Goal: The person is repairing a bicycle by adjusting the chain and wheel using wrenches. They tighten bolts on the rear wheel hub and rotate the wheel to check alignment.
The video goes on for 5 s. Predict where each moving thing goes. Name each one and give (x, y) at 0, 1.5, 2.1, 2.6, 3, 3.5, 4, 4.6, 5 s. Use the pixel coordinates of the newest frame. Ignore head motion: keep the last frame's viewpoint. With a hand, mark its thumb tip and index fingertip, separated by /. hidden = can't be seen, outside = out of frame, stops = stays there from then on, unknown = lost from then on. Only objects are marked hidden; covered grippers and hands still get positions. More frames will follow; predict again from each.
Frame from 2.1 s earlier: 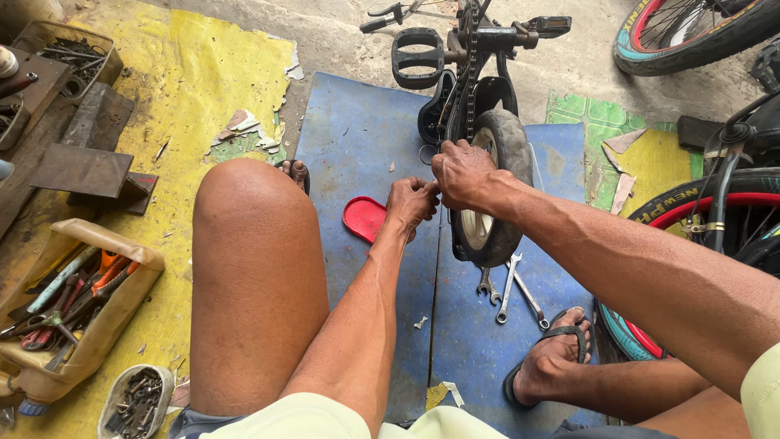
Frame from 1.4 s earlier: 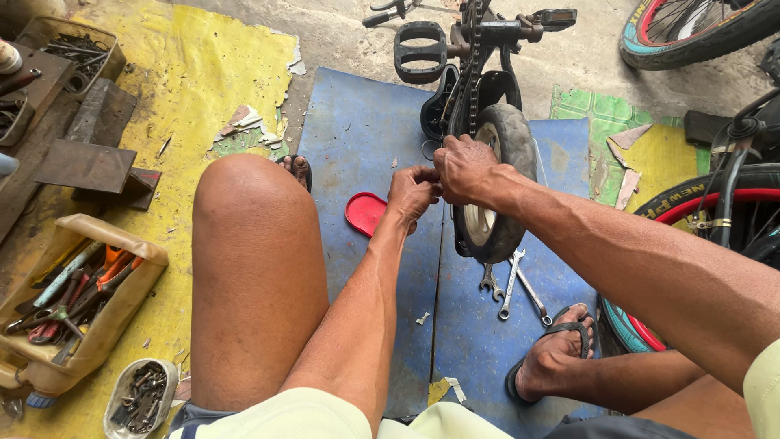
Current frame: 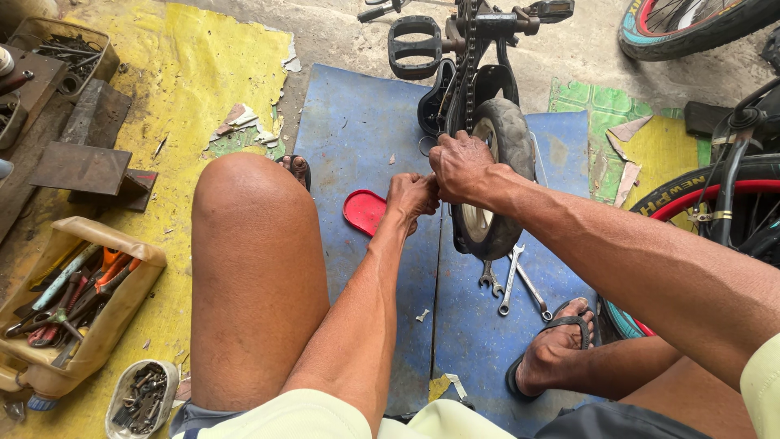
left hand: (439, 170)/(435, 188) (429, 182)/(431, 188) (431, 180)/(433, 191) (432, 178)/(434, 184) (431, 178)/(432, 190) (431, 176)/(431, 185) (426, 178)/(429, 177) (419, 177)/(425, 186) (416, 175)/(422, 178)
right hand: (442, 192)/(446, 170) (437, 191)/(439, 174) (435, 193)/(436, 174) (436, 189)/(436, 171) (435, 191)/(435, 170) (434, 190)/(433, 171) (429, 193)/(428, 169) (421, 197)/(425, 170) (418, 200)/(425, 168)

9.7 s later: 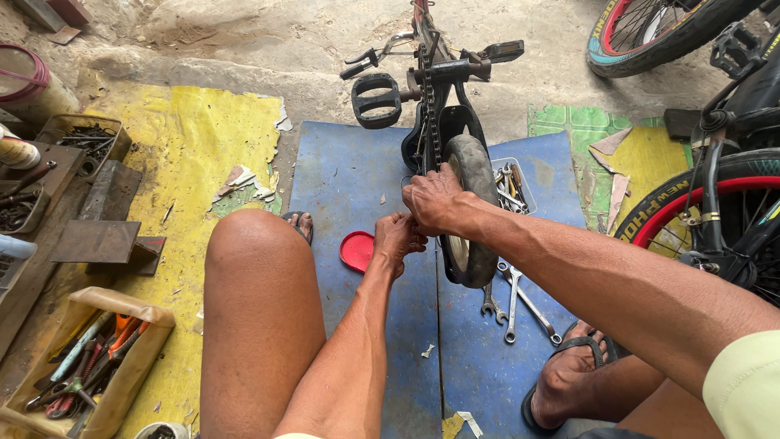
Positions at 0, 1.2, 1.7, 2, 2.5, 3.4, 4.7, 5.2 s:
silver combination wrench: (513, 305) (513, 305) (513, 305) (513, 305) (513, 305) (513, 305) (501, 241) (501, 247)
left hand: (416, 212)/(420, 222) (420, 208)/(423, 210) (423, 205)/(424, 216) (422, 206)/(421, 212) (412, 200)/(419, 198) (459, 116)/(445, 150) (406, 217)/(407, 224) (411, 217)/(412, 222)
right hand: (427, 225)/(420, 210) (424, 231)/(421, 207) (426, 230)/(420, 206) (425, 222)/(421, 205) (472, 172)/(466, 167) (500, 313)/(509, 322) (503, 246)/(488, 242) (504, 251)/(485, 265)

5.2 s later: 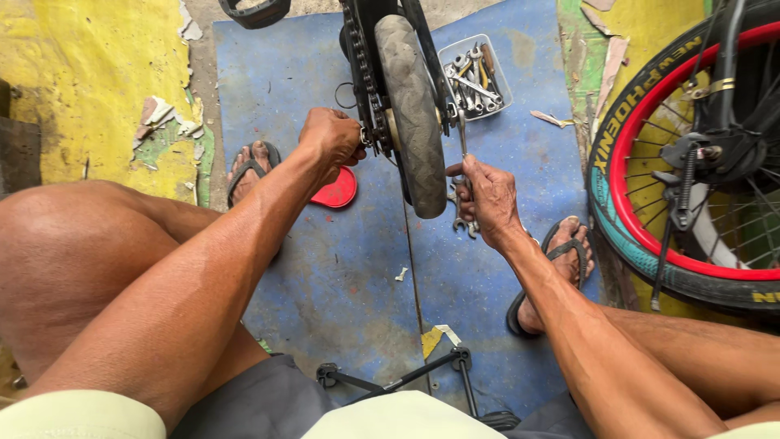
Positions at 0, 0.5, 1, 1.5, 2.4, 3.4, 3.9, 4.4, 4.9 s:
silver combination wrench: (464, 152) (487, 158) (524, 199) (492, 135) (469, 141) (496, 147) (474, 139) (474, 137) (477, 150)
left hand: (358, 130)/(359, 136) (370, 127)/(364, 137) (371, 123)/(364, 137) (363, 124)/(364, 136) (364, 128)/(363, 134) (373, 120)/(369, 129) stops
right hand: (467, 157)/(449, 175) (482, 147)/(475, 172) (519, 179)/(501, 185) (492, 156)/(490, 141) (467, 148)/(460, 137) (490, 137)/(483, 141) (474, 139)/(466, 125) (471, 140)/(467, 118) (475, 144)/(466, 132)

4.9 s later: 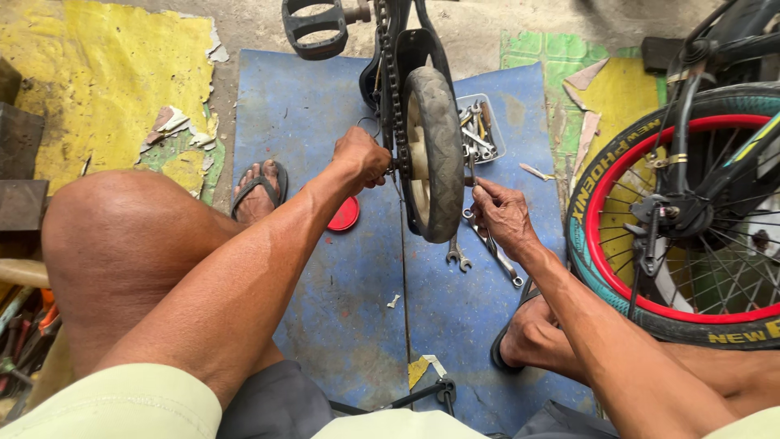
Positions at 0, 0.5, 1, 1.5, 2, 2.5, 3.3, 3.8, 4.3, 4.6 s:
silver combination wrench: (474, 195) (510, 184) (484, 199) (476, 195) (510, 181) (495, 202) (484, 202) (508, 193) (523, 176) (394, 212)
left hand: (385, 160)/(382, 169) (390, 156)/(385, 166) (396, 161)/(385, 165) (396, 160)/(387, 165) (396, 155)/(388, 163) (397, 160)/(388, 164) (393, 165)/(386, 165) (396, 160)/(388, 162) (379, 155)/(379, 161) (366, 148)/(372, 158)
right hand: (473, 190)/(464, 179) (494, 164)/(488, 175) (480, 188)/(469, 178) (471, 186)/(461, 172) (485, 165)/(477, 179) (484, 182)/(473, 180) (473, 181)/(462, 178) (485, 167)/(468, 180) (519, 167)/(507, 167) (399, 222)/(390, 208)

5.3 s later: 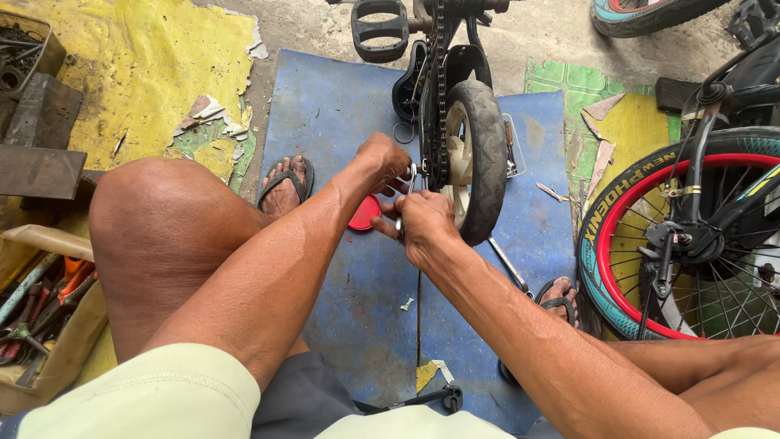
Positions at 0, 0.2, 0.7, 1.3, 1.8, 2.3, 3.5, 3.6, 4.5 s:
silver combination wrench: (406, 202) (404, 198) (409, 202) (407, 203) (401, 219) (396, 202) (400, 183) (405, 174) (405, 214)
left hand: (407, 164)/(409, 171) (407, 163)/(407, 170) (418, 167)/(413, 174) (410, 180)/(401, 185) (405, 167)/(402, 176) (409, 162)/(410, 170) (411, 164)/(413, 172) (411, 163)/(413, 171) (406, 168)/(402, 164)
right hand: (400, 201)/(396, 193) (399, 195)/(394, 190) (405, 200)/(403, 191) (402, 219)/(398, 211) (394, 223)/(389, 230) (393, 190)/(387, 192) (405, 170)/(403, 166) (410, 162)/(405, 159) (402, 233)/(395, 219)

